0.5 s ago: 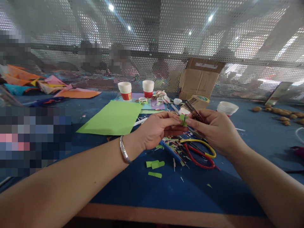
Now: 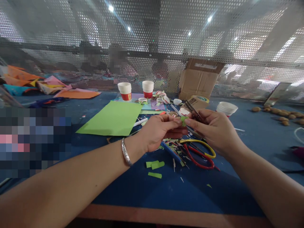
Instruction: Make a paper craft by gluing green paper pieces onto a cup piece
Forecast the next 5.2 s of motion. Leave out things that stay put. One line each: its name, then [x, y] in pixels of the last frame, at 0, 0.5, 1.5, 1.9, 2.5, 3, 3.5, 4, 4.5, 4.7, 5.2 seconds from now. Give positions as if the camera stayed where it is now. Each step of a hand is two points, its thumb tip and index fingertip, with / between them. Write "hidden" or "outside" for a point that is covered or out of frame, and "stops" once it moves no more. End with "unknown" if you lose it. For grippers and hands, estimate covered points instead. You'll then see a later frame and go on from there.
small green paper piece: [183, 120] [184, 118] [183, 122] [175, 112] [173, 110] [176, 116] [178, 116] [177, 114] [175, 113] [174, 111] [173, 111]
small metal snips: [194, 111] [194, 111] [192, 112] [190, 110] [182, 115] [183, 115] [187, 116] [195, 113] [189, 109] [185, 113] [184, 113]
left hand: [183, 122]/[180, 123] [184, 122]/[180, 122] [184, 124]/[180, 125] [174, 115]/[172, 114] [172, 115]/[169, 113] [176, 118]/[173, 118] [178, 117]/[174, 118] [185, 127]/[182, 127] [174, 117]/[170, 116] [172, 117]/[170, 115] [172, 116]/[169, 113]
right hand: [183, 122]/[186, 121] [183, 121]/[185, 121] [184, 118]/[186, 123] [193, 109]/[188, 123] [186, 114]/[186, 130] [185, 115]/[188, 132] [190, 111]/[191, 122] [184, 119]/[190, 123] [194, 108]/[191, 127] [189, 113]/[189, 132] [189, 114]/[191, 132]

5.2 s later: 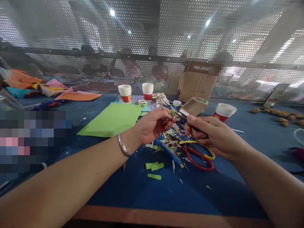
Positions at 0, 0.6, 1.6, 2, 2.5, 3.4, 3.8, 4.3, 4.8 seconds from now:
small green paper piece: [172, 113] [172, 113] [178, 120] [182, 121] [183, 123] [181, 116] [182, 117] [181, 117] [182, 120]
small metal snips: [182, 115] [182, 115] [188, 111] [190, 117] [192, 116] hidden hidden hidden [190, 117]
left hand: [171, 117]/[168, 115] [172, 117]/[167, 114] [178, 119]/[174, 121] [182, 124]/[179, 125] [182, 126]/[181, 127] [183, 120]/[181, 122] [184, 123]/[180, 123] [184, 122]/[179, 123] [183, 130]/[181, 131]
right hand: [187, 116]/[190, 134] [187, 115]/[190, 134] [189, 112]/[194, 130] [180, 123]/[184, 127] [180, 124]/[184, 127] [184, 118]/[186, 130] [184, 118]/[184, 130] [188, 113]/[195, 129] [180, 124]/[184, 128]

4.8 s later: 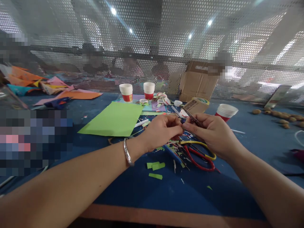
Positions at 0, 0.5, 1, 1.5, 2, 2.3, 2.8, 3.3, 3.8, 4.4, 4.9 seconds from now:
small green paper piece: [184, 120] [184, 123] [180, 117] [182, 118] [188, 122] [187, 124] [179, 115] [180, 117] [181, 117] [180, 114] [183, 115]
small metal snips: [192, 117] [195, 115] [191, 115] [187, 115] [196, 115] [196, 117] [185, 115] [186, 117] [186, 117] [186, 114] [187, 113]
left hand: [185, 130]/[183, 131] [184, 123]/[181, 124] [179, 117]/[176, 120] [180, 117]/[178, 120] [183, 125]/[183, 127] [185, 125]/[182, 127] [177, 115]/[173, 118] [179, 118]/[176, 119] [179, 119]/[177, 119] [179, 115]/[177, 118] [183, 116]/[182, 119]
right hand: [182, 124]/[186, 128] [185, 120]/[186, 124] [186, 119]/[187, 130] [188, 117]/[188, 127] [183, 125]/[184, 122] [182, 126]/[185, 123] [191, 117]/[187, 130] [189, 118]/[191, 133] [188, 118]/[192, 134] [190, 116]/[194, 130] [190, 115]/[193, 131]

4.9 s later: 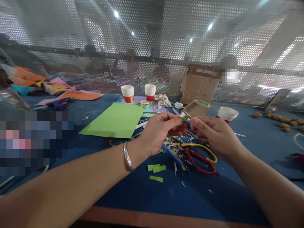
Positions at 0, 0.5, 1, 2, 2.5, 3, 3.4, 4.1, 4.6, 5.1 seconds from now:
small green paper piece: [185, 118] [185, 118] [184, 118] [182, 117] [178, 126] [173, 134] [169, 140] [171, 135] [174, 138] [174, 139]
small metal snips: [188, 116] [188, 116] [188, 116] [188, 118] [181, 131] [183, 134] [183, 135] hidden hidden hidden
left hand: [184, 119]/[183, 121] [184, 119]/[184, 121] [184, 118]/[184, 121] [182, 119]/[181, 121] [154, 154]/[154, 158] [150, 156]/[150, 161] [168, 143]/[165, 142] [174, 138]/[168, 139] [175, 146]/[174, 142] [174, 144]/[173, 141]
right hand: [191, 118]/[195, 133] [191, 118]/[195, 133] [191, 118]/[196, 134] [187, 120]/[193, 133] [177, 134]/[190, 141] [177, 136]/[189, 141] [179, 137]/[186, 139] [173, 137]/[172, 137] [178, 138]/[178, 141] [178, 140]/[177, 142]

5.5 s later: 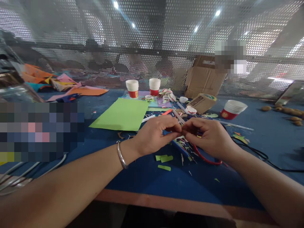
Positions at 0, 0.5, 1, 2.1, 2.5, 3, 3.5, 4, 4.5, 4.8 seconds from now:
left hand: [182, 134]/[180, 136] [180, 136]/[175, 133] [179, 136]/[175, 134] [177, 132]/[171, 127] [172, 135]/[170, 128] [160, 141]/[167, 142] [157, 130]/[160, 130] [162, 132]/[161, 137] [161, 132]/[161, 135] [163, 125]/[163, 127]
right hand: [184, 133]/[183, 135] [181, 135]/[182, 138] [184, 136]/[185, 140] [178, 133]/[177, 136] [178, 134]/[177, 137] [180, 133]/[177, 136] [188, 123]/[187, 124] [192, 105]/[191, 108] unknown

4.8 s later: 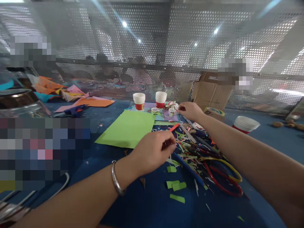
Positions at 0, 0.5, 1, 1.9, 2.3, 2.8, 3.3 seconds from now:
round cup piece with clock face: [173, 108] [176, 139] [185, 150] [177, 139] [177, 139] [176, 137] [174, 137]
blue hot glue gun: [222, 145] [222, 145] [222, 145] [222, 145] [222, 145] [223, 141] [245, 134]
left hand: [176, 146]/[175, 147] [177, 140]/[170, 126] [184, 151]/[180, 137] [178, 137]/[172, 129] [178, 138]/[172, 131] [177, 135]/[170, 129] [171, 136]/[169, 131]
right hand: [177, 112]/[178, 109] [185, 145]/[181, 145] [191, 138]/[192, 142] [197, 141]/[196, 142] [218, 135]/[213, 134] [217, 144]/[228, 149] [231, 128]/[238, 132]

